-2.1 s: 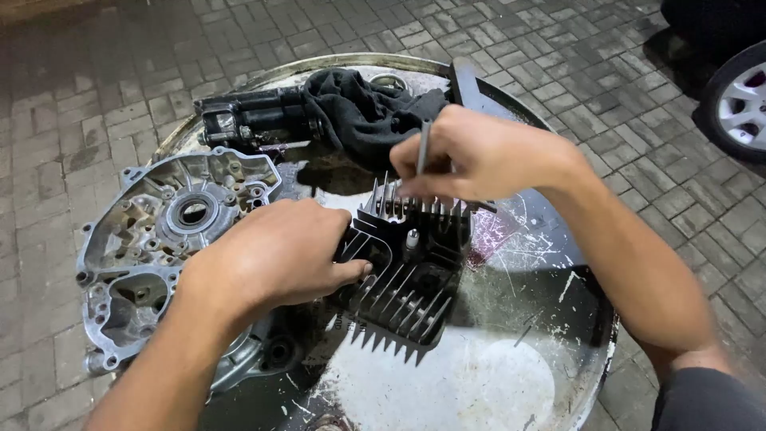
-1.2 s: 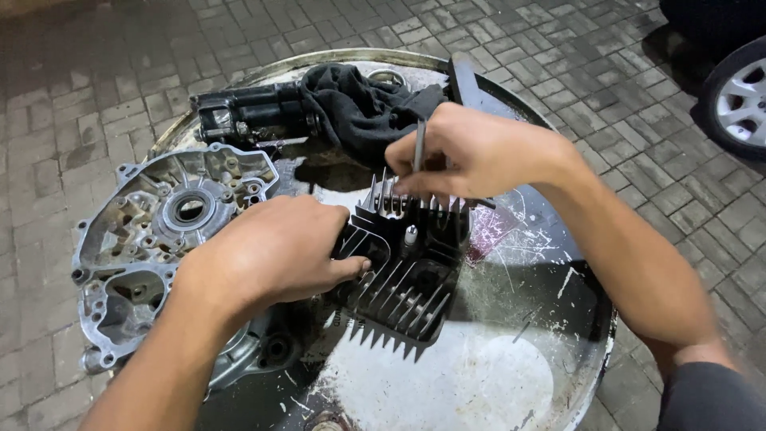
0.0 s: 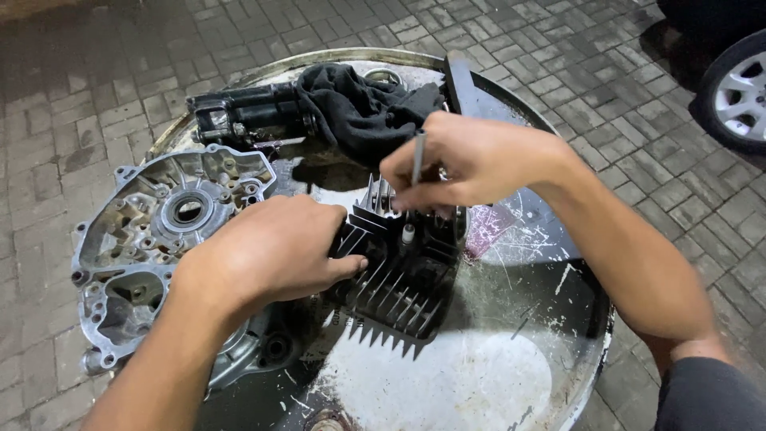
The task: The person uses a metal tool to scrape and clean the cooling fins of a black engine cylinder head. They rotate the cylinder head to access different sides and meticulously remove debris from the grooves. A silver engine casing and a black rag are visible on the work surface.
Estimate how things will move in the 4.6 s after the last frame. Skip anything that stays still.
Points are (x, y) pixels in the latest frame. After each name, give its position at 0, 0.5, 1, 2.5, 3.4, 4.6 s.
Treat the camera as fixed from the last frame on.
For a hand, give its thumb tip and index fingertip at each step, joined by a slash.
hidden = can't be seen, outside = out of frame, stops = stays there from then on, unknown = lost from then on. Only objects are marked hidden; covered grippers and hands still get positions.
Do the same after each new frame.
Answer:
thin metal scraping tool: (416, 170) (416, 155) (416, 146) (415, 153) (420, 175) (439, 103)
right hand: (391, 209)/(404, 218) (393, 190)/(405, 198) (397, 181)/(414, 186) (392, 192)/(407, 197) (396, 217)/(409, 222) (397, 117)/(426, 143)

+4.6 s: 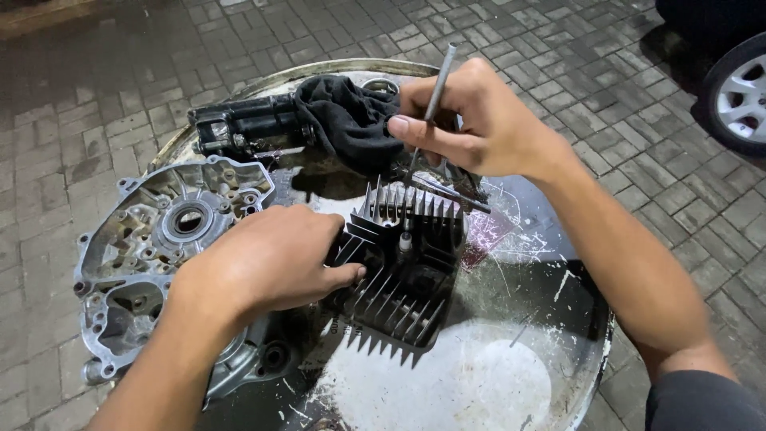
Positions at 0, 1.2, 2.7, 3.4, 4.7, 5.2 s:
thin metal scraping tool: (430, 115) (389, 171) (386, 176) (387, 184) (375, 186) (376, 195)
left hand: (359, 272)/(316, 263) (358, 273)/(311, 267) (354, 275)/(307, 271) (333, 272)/(299, 268) (347, 273)/(299, 273) (350, 275)/(302, 272)
right hand: (389, 129)/(419, 153) (370, 211)/(393, 211) (370, 220)/(370, 216) (352, 216)/(346, 208) (367, 238)/(365, 228) (366, 232)/(369, 235)

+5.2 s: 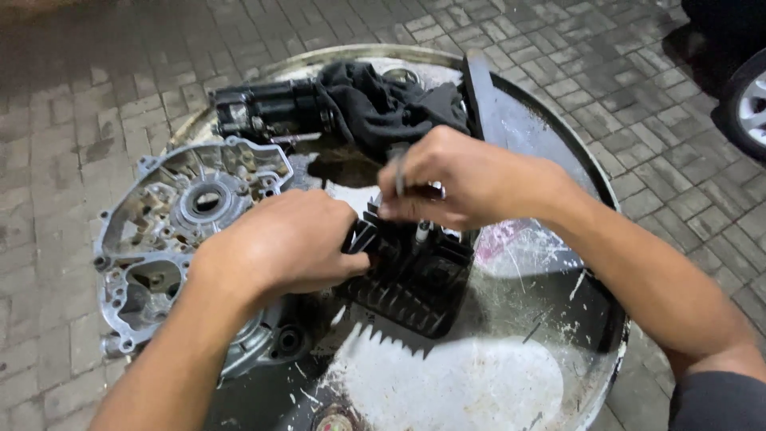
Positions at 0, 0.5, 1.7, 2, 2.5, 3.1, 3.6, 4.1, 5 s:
thin metal scraping tool: (399, 182) (400, 183) (394, 181) (397, 185) (383, 170) (398, 179) (397, 170) (390, 173) (497, 12)
right hand: (387, 220)/(389, 222) (382, 206)/(375, 219) (381, 198)/(367, 214) (369, 200)/(377, 220) (371, 197)/(388, 217) (372, 197)/(375, 220) (373, 198)/(389, 215) (372, 201)/(413, 215) (475, 10)/(447, 42)

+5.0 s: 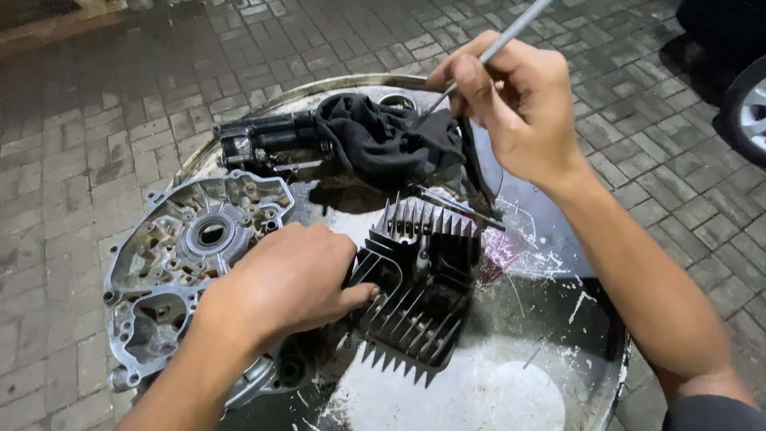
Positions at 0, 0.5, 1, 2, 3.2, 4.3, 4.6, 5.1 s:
black finned cylinder head: (413, 280) (418, 285) (405, 326) (423, 379) (445, 420) (371, 246) (366, 242) (366, 266)
thin metal scraping tool: (481, 60) (468, 157) (573, 277) (502, 290) (505, 250) (509, 95) (510, 69) (474, 92)
left hand: (372, 291)/(315, 292) (346, 258)/(342, 271) (391, 270)/(404, 257) (369, 354)/(362, 340) (458, 426)/(361, 258) (367, 187)/(335, 161) (379, 233)/(343, 151) (385, 254)/(343, 179)
right hand: (459, 62)/(437, 84) (440, 174)/(417, 176) (557, 279)/(529, 273) (482, 385)/(471, 269) (481, 341)/(482, 228) (541, 34)/(543, 62) (492, 64)/(477, 49) (485, 74)/(475, 72)

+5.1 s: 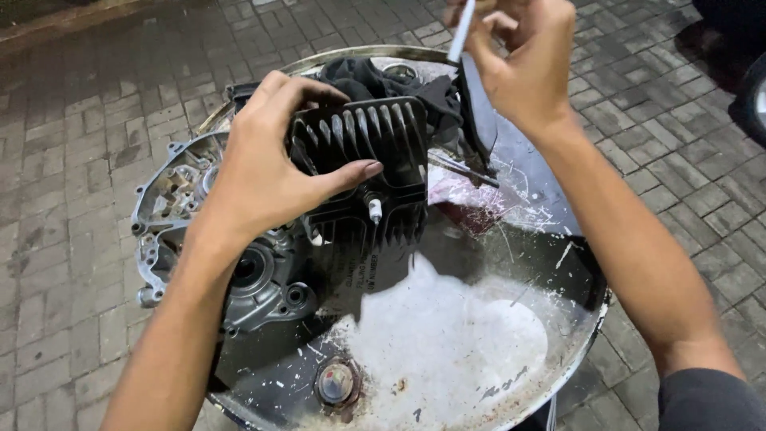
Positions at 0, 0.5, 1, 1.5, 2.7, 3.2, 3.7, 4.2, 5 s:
black finned cylinder head: (361, 182) (352, 181) (376, 231) (374, 231) (383, 249) (379, 263) (379, 263) (377, 256) (377, 257)
thin metal scraping tool: (461, 30) (469, 34) (464, 73) (438, 97) (424, 106) (414, 126) (420, 125) (439, 107) (431, 128)
left hand: (378, 169)/(343, 104) (369, 163)/(334, 109) (393, 194)/(374, 154) (394, 197)/(356, 136) (397, 218)/(378, 150) (398, 233)/(384, 159) (398, 236)/(380, 163) (392, 230)/(372, 154) (391, 229)/(374, 154)
right hand: (470, 13)/(461, 9) (446, 31)/(434, 36) (425, 92)/(430, 102) (407, 118)/(417, 124) (409, 132)/(406, 145) (421, 148)/(403, 166) (446, 150)/(413, 171) (458, 151)/(421, 161) (454, 152)/(417, 173)

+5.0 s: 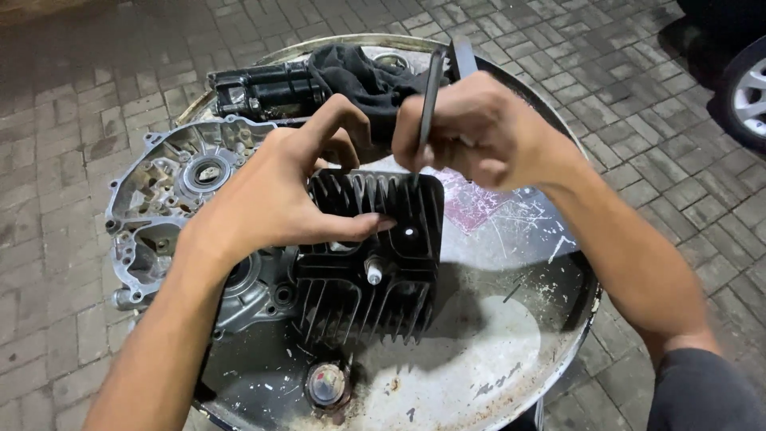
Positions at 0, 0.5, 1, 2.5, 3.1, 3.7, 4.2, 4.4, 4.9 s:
thin metal scraping tool: (427, 120) (419, 131) (438, 66) (436, 100) (434, 98) (448, 84) (424, 134) (417, 133) (417, 147)
left hand: (385, 226)/(367, 147) (386, 231)/(367, 150) (389, 230)/(371, 148) (386, 232)/(361, 150) (388, 235)/(360, 147) (390, 237)/(364, 148) (391, 239)/(357, 149) (389, 234)/(358, 146) (387, 242)/(363, 153)
right hand: (450, 145)/(413, 167) (441, 147)/(411, 173) (416, 88)/(417, 104) (422, 136)/(421, 156) (411, 135)/(416, 153) (415, 116)/(422, 132) (406, 163)/(407, 178) (390, 172)/(401, 178) (398, 172)/(404, 187)

